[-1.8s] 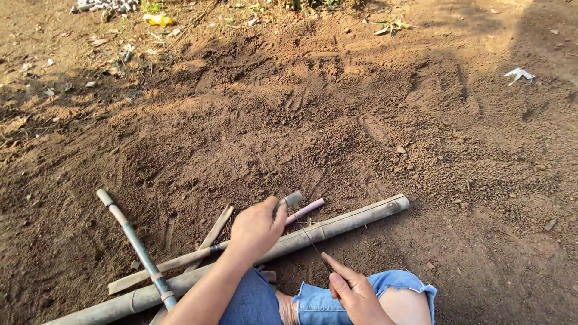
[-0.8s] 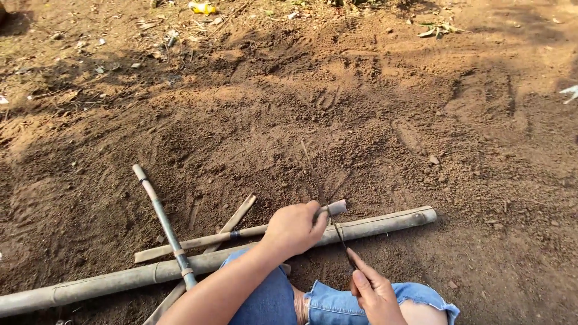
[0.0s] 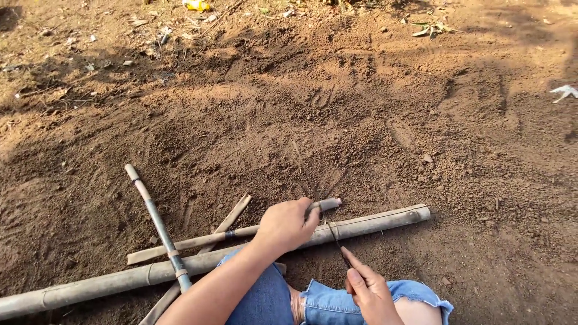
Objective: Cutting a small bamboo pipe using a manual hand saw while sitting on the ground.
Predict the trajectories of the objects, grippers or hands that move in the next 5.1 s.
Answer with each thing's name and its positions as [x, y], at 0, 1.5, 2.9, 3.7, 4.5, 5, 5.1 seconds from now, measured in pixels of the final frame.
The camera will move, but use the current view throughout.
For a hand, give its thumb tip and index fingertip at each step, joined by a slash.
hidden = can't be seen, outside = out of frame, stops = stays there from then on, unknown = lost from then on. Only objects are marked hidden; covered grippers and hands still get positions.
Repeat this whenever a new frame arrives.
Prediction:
left hand: [313, 210]/[302, 216] [309, 211]/[298, 219] [311, 215]/[298, 221] [307, 211]/[296, 221] [308, 210]/[298, 216] [319, 221]/[307, 225] [315, 218]/[305, 222]

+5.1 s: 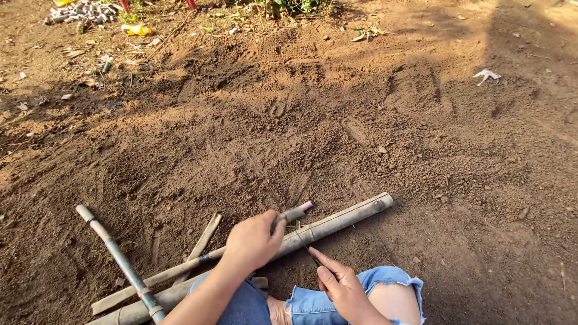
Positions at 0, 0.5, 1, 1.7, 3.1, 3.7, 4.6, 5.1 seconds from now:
short grey bamboo pipe: [284, 218] [273, 214] [287, 221] [285, 219] [287, 230] [277, 219] [264, 210] [261, 208]
left hand: [280, 223]/[272, 229] [272, 216]/[263, 229] [284, 225]/[275, 232] [282, 225]/[272, 232] [285, 233]/[273, 231] [272, 230]/[265, 230] [264, 216]/[256, 216] [263, 213]/[253, 217]
right hand: [319, 268]/[310, 250] [317, 271]/[307, 252] [318, 267]/[310, 247] [319, 267]/[310, 247] [322, 270]/[313, 251] [324, 273]/[314, 254] [323, 278]/[313, 258] [327, 282]/[316, 264]

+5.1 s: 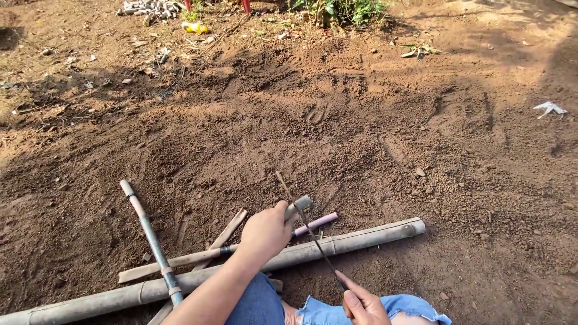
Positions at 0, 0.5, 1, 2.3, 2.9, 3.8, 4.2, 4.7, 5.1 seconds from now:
short grey bamboo pipe: [291, 210] [297, 221] [293, 209] [284, 205] [279, 204] [283, 213] [283, 209] [294, 222] [283, 217]
left hand: [292, 216]/[282, 218] [297, 226]/[284, 225] [293, 212]/[282, 217] [284, 211]/[274, 214] [278, 209]/[268, 213] [279, 217]/[269, 222] [281, 216]/[272, 218] [285, 225]/[279, 225] [278, 220]/[269, 222]

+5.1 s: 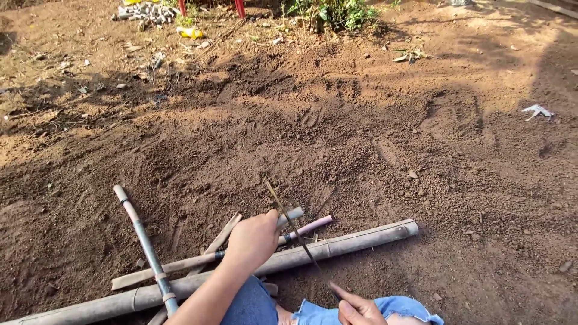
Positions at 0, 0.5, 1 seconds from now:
short grey bamboo pipe: [283, 219] [286, 224] [296, 231]
left hand: [278, 223]/[269, 225] [281, 230]/[273, 231] [289, 237]/[282, 235]

